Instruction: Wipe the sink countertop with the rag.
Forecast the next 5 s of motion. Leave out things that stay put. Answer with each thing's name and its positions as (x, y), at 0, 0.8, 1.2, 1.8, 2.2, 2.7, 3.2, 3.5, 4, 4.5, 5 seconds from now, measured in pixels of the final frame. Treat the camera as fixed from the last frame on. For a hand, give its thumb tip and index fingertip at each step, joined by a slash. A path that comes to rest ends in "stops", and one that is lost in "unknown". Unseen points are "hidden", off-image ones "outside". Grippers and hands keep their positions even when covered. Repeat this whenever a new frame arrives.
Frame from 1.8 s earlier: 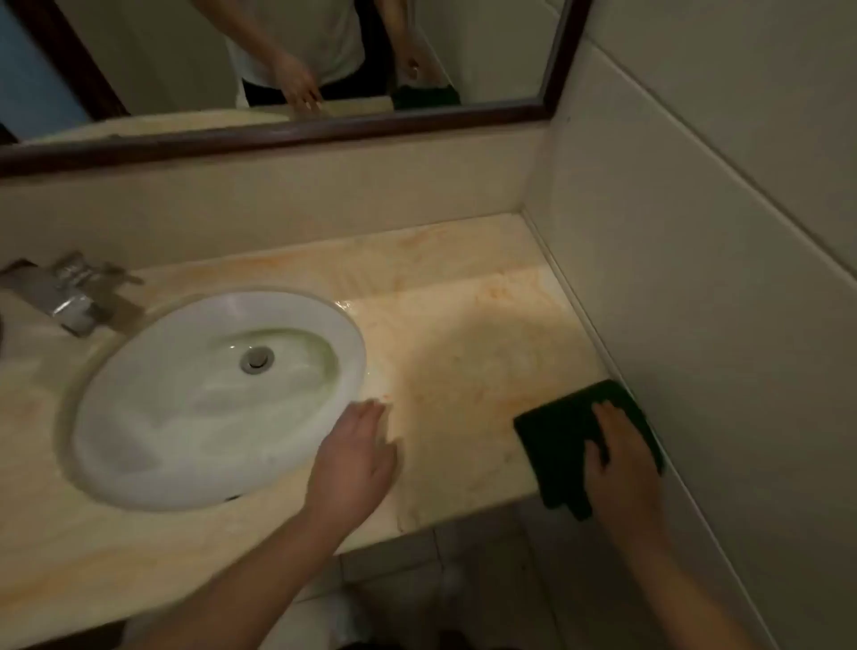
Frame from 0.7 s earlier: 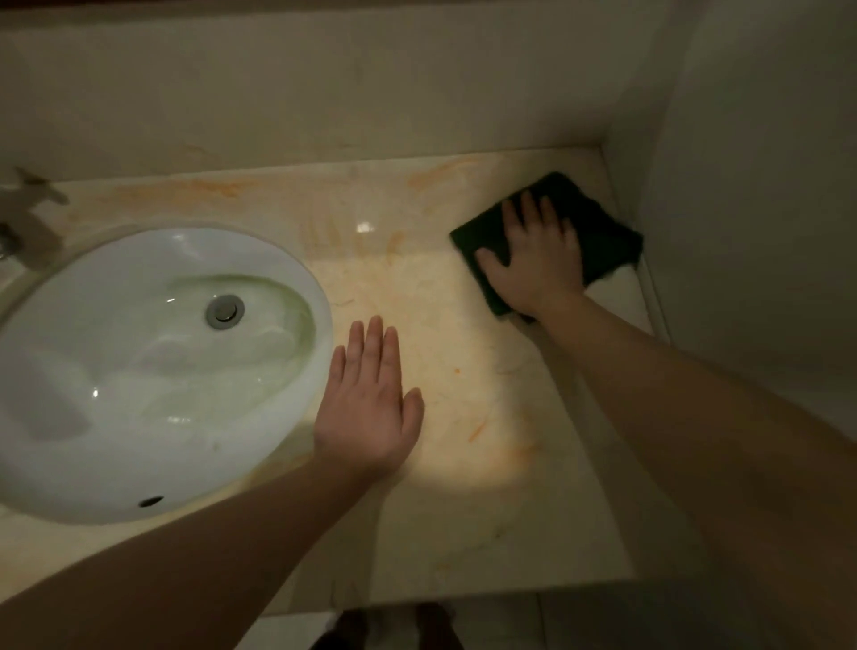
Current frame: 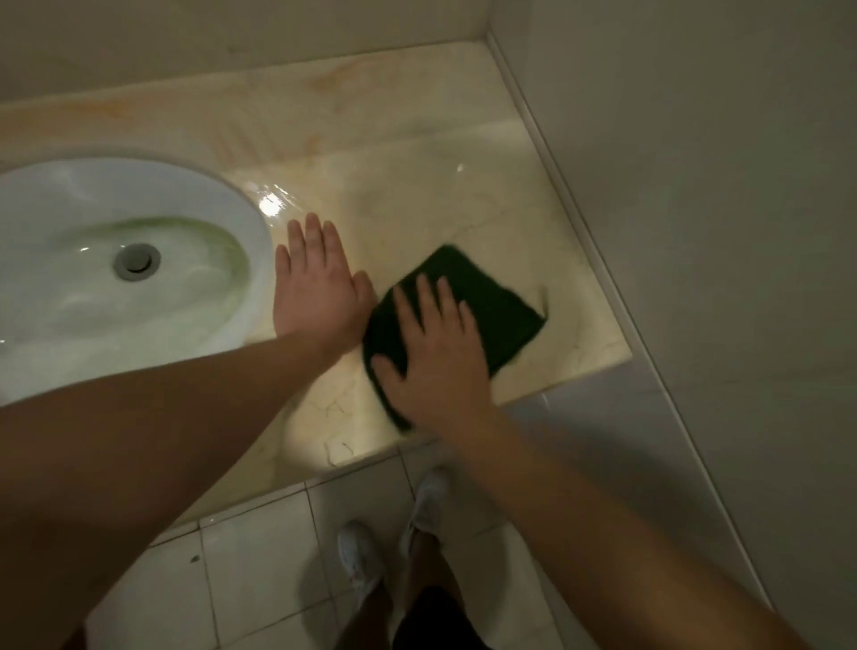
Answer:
dark green rag: (449, 328) (540, 287) (487, 137) (407, 88) (365, 134) (356, 120) (396, 146) (365, 285) (364, 286) (368, 323) (302, 389)
left hand: (354, 273)/(321, 225) (354, 268)/(317, 224) (278, 131)/(225, 95) (261, 119)/(210, 88) (256, 121)/(211, 89) (257, 125)/(213, 91) (253, 121)/(211, 93) (278, 168)/(243, 129) (388, 306)/(355, 255) (413, 329)/(367, 286) (344, 405)/(306, 354)
right hand: (378, 355)/(405, 294) (482, 275)/(528, 235) (444, 121)/(490, 89) (345, 59)/(405, 49) (308, 161)/(322, 114) (292, 142)/(315, 100) (326, 151)/(366, 114) (321, 337)/(309, 273) (457, 274)/(463, 230) (449, 276)/(452, 229) (444, 286)/(457, 238)

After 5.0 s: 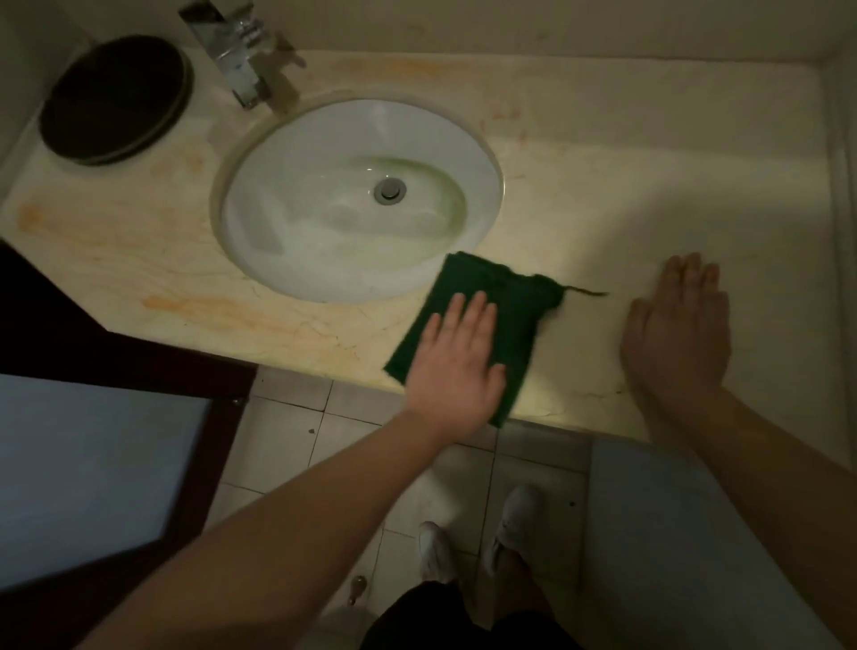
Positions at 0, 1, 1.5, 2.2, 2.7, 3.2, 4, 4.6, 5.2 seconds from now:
dark green rag: (473, 332) (574, 268) (584, 350) (252, 316) (234, 305) (194, 207) (190, 141) (177, 189) (182, 296)
left hand: (499, 361)/(488, 306) (611, 290)/(598, 237) (603, 394)/(609, 336) (270, 329)/(281, 282) (105, 223)/(94, 184) (110, 226)/(105, 186) (108, 225)/(106, 185) stops
right hand: (643, 305)/(681, 266) (761, 376)/(779, 346) (697, 366)/(730, 328) (281, 297)/(319, 259) (200, 287)/(248, 254) (194, 158)/(206, 175) (157, 136)/(192, 113) (150, 184)/(186, 152) (159, 305)/(193, 262)

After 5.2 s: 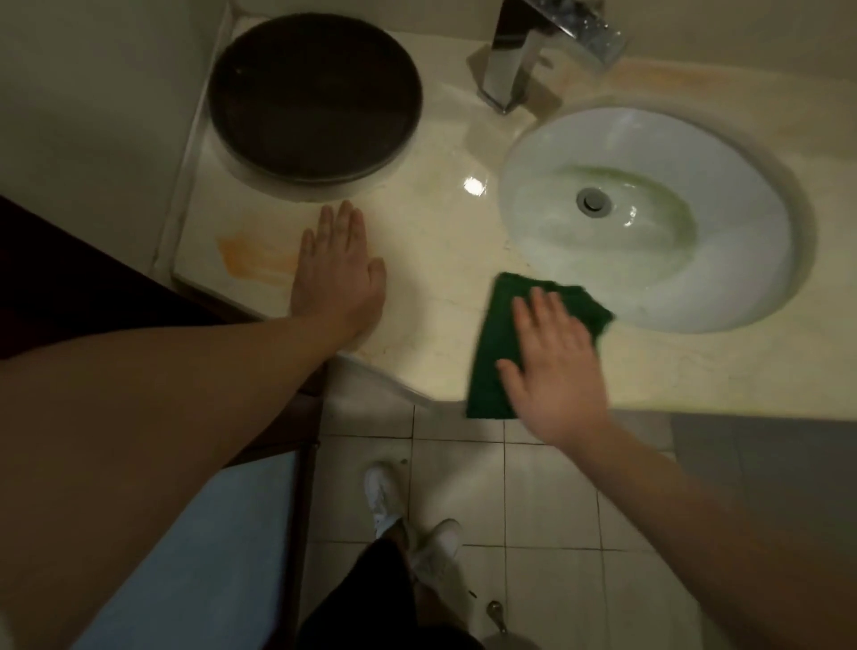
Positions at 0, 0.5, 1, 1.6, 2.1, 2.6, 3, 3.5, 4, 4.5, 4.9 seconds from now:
dark green rag: (533, 342) (504, 335) (474, 330) (476, 323) (417, 251) (346, 273) (250, 246) (390, 335) (276, 266) (247, 280) (320, 305)
left hand: (373, 258)/(351, 211) (371, 260)/(352, 211) (369, 263)/(349, 216) (369, 255)/(347, 207) (403, 238)/(396, 185) (380, 260)/(356, 211) (277, 217)/(238, 180) (404, 320)/(349, 304) (299, 237)/(250, 211) (257, 257)/(197, 247) (337, 279)/(285, 252)
right hand: (503, 356)/(527, 299) (475, 341)/(502, 287) (438, 329)/(487, 283) (439, 325)/(486, 283) (469, 236)/(463, 192) (429, 234)/(431, 196) (417, 233)/(426, 188) stops

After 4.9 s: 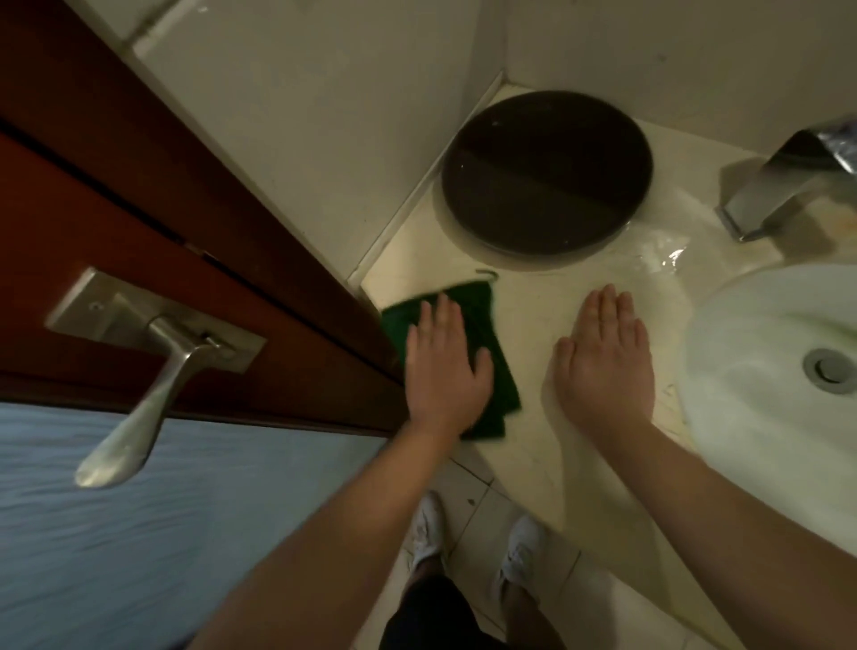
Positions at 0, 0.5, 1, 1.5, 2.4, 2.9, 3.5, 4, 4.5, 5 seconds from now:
dark green rag: (453, 359) (488, 350) (605, 411) (646, 415) outside outside outside outside outside outside
left hand: (477, 344)/(446, 301) (527, 341)/(492, 293) (549, 365)/(559, 323) (591, 378)/(578, 336) (752, 244)/(699, 189) (853, 329)/outside outside outside outside outside
right hand: (572, 337)/(602, 295) (599, 326)/(613, 290) (554, 421)/(588, 358) (673, 404)/(643, 396) (830, 229)/(825, 198) outside outside outside outside outside

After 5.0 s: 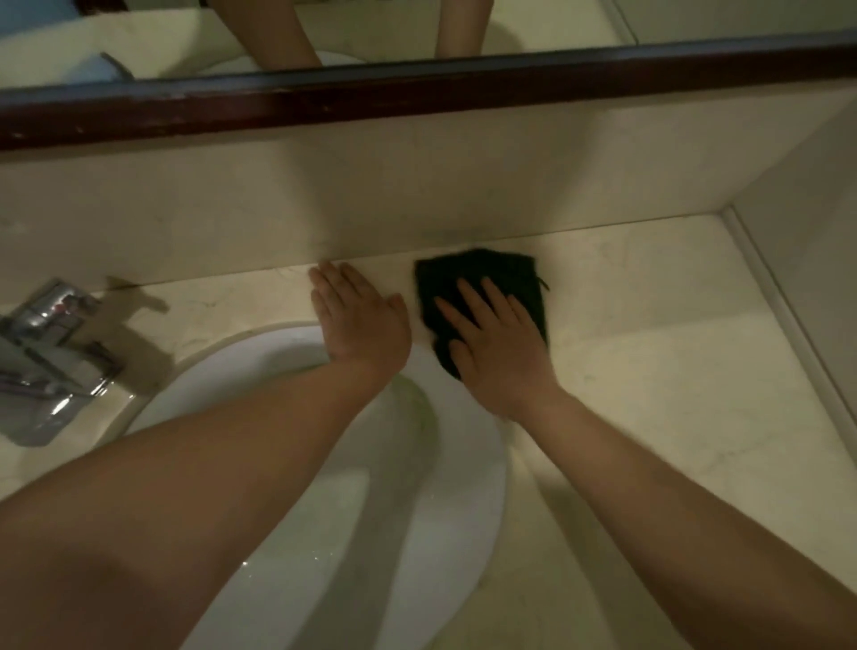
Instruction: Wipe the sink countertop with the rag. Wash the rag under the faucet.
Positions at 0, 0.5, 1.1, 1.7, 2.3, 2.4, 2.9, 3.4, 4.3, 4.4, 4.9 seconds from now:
dark green rag: (482, 308) (522, 380) (592, 551) (312, 610) (122, 559) (118, 543) (179, 443) (171, 445) (167, 448) (161, 451) (151, 430)
chrome faucet handle: (56, 307) (56, 307) (56, 307) (56, 307) (56, 307) (56, 307) (51, 305) (93, 297) stops
left hand: (389, 295)/(335, 267) (387, 294)/(336, 267) (379, 304)/(330, 273) (239, 576)/(309, 530) (147, 517)/(166, 478) (137, 493)/(159, 457) (131, 398)/(165, 387) (119, 391)/(157, 377) (166, 447)/(156, 444) (163, 449)/(160, 442) (167, 466)/(162, 416)
right hand: (454, 340)/(446, 300) (491, 424)/(488, 367) (550, 581)/(551, 519) (382, 556)/(319, 531) (144, 587)/(83, 538) (143, 560)/(77, 526) (57, 310)/(63, 293) (180, 410)/(197, 396) (120, 397)/(160, 419) (119, 387)/(162, 414) (136, 320)/(127, 389)

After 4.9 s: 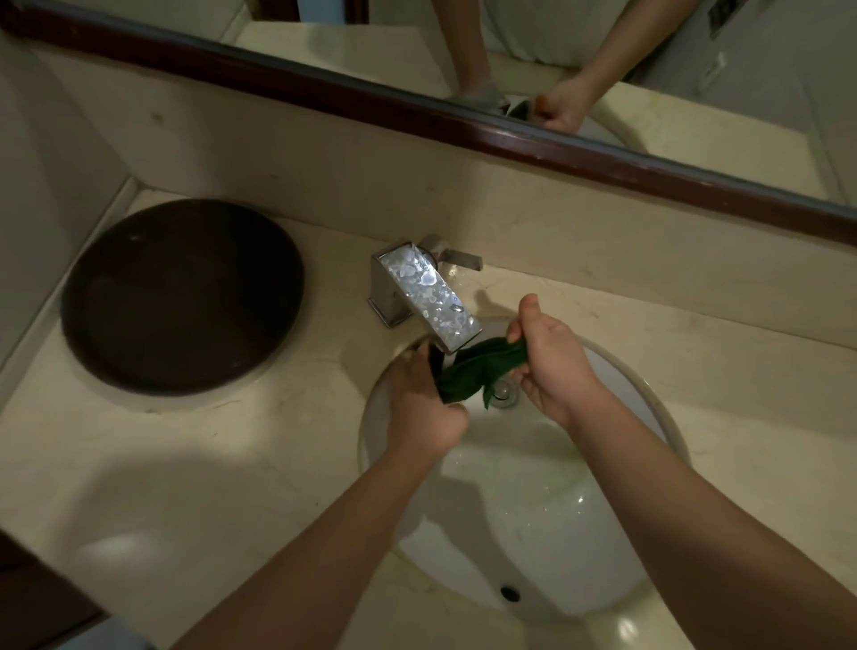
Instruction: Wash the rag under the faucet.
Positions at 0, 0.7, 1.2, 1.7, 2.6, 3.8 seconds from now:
dark green rag: (475, 369) (466, 383) (460, 383) (464, 392) (459, 377) (465, 379)
left hand: (459, 397)/(446, 358) (446, 326)/(464, 320) unknown
right hand: (524, 292)/(511, 338) (499, 351)/(461, 372) (479, 348)/(458, 356) (475, 359)/(454, 363) (471, 349)/(463, 362) (483, 342)/(468, 351)

